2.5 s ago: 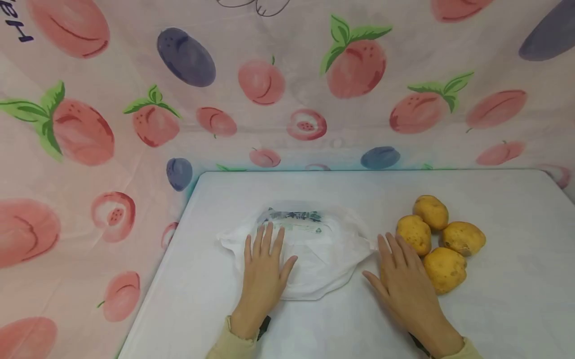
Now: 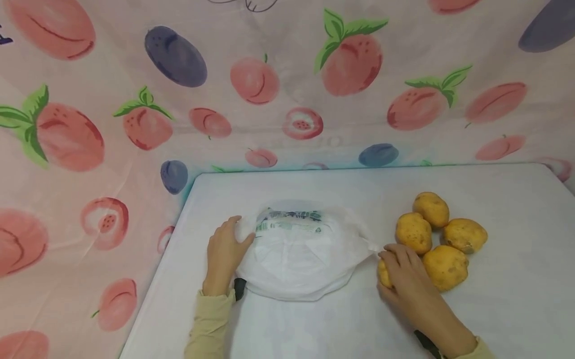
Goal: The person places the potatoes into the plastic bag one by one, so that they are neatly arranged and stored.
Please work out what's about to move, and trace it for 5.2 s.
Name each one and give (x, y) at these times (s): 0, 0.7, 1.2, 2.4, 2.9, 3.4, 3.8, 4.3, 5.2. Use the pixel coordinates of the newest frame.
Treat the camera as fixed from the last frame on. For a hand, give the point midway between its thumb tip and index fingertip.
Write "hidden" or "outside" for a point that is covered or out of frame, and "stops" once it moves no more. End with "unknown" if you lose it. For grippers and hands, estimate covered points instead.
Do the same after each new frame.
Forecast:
yellow potato: (392, 272) (392, 257) (373, 253) (329, 244) (313, 240) (298, 239) (288, 239) (278, 236) (272, 232)
right hand: (382, 268) (376, 251) (358, 248) (316, 244) (302, 240) (288, 239) (278, 240) (269, 238) (265, 234)

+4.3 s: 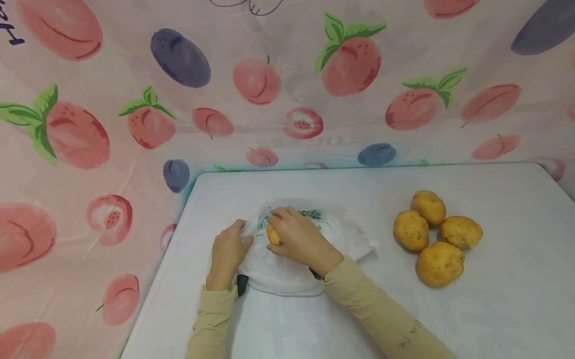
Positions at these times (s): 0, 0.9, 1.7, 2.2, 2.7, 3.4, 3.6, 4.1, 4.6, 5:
yellow potato: (279, 233) (273, 229) (269, 226) (268, 228) (270, 230) (272, 227) stops
right hand: (270, 235) (266, 231) (263, 226) (262, 230) (265, 228) (276, 232) (280, 231) (294, 226) (311, 226) (327, 223)

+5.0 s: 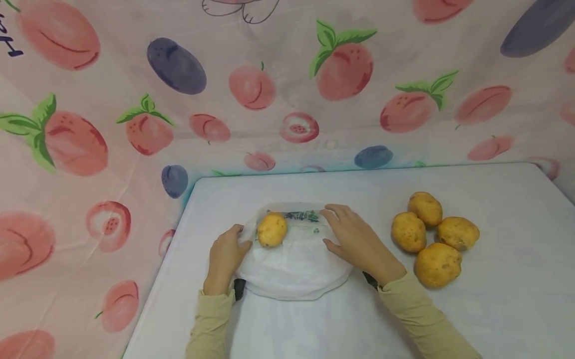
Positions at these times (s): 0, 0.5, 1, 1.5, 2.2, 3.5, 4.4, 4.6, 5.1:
yellow potato: (408, 232) (408, 232) (408, 232) (408, 232) hidden (407, 230) (405, 229) (403, 227) (394, 222)
right hand: (324, 226) (337, 225) (351, 225) (363, 223) (377, 221) (396, 230) (395, 227) (393, 226) (385, 221)

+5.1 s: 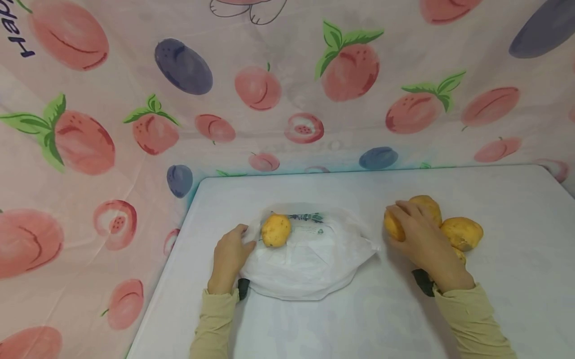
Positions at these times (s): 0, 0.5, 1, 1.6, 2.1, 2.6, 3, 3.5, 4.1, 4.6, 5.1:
yellow potato: (399, 223) (388, 220) (374, 220) (356, 223) (339, 228) (324, 233) (317, 234) (311, 232) (307, 228) (304, 226) (303, 224)
right hand: (390, 223) (380, 220) (366, 220) (349, 223) (331, 228) (317, 234) (311, 235) (305, 233) (301, 229) (298, 226) (296, 224)

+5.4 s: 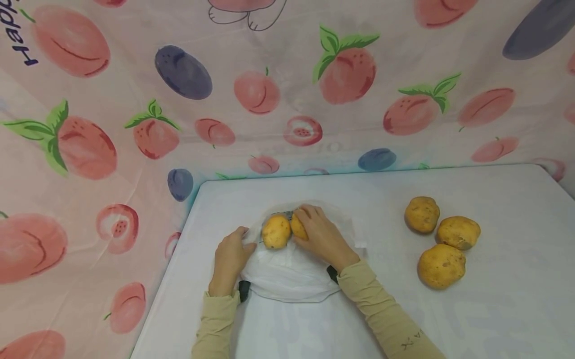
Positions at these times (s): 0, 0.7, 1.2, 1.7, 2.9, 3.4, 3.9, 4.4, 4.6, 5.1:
right hand: (296, 225) (300, 225) (311, 228) (325, 230) (362, 234) (379, 241) (393, 244) (406, 252) (412, 255) (420, 265)

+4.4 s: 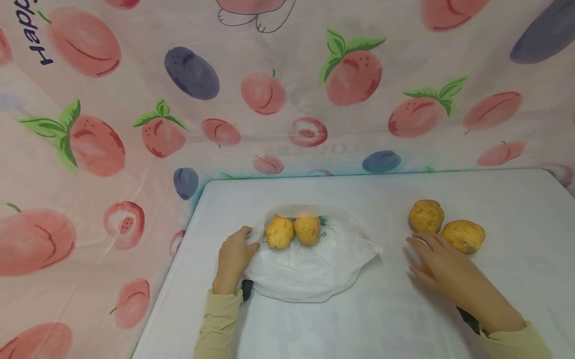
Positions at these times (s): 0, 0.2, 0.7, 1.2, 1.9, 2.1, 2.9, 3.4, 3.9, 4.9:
large yellow potato: (450, 267) (450, 267) (441, 269) (442, 272) (438, 270) (433, 266) (408, 251) (400, 248) (378, 241) (342, 243)
right hand: (410, 255) (415, 258) (424, 268) (424, 273) (421, 272) (417, 267) (396, 251) (376, 240) (358, 236) (327, 243)

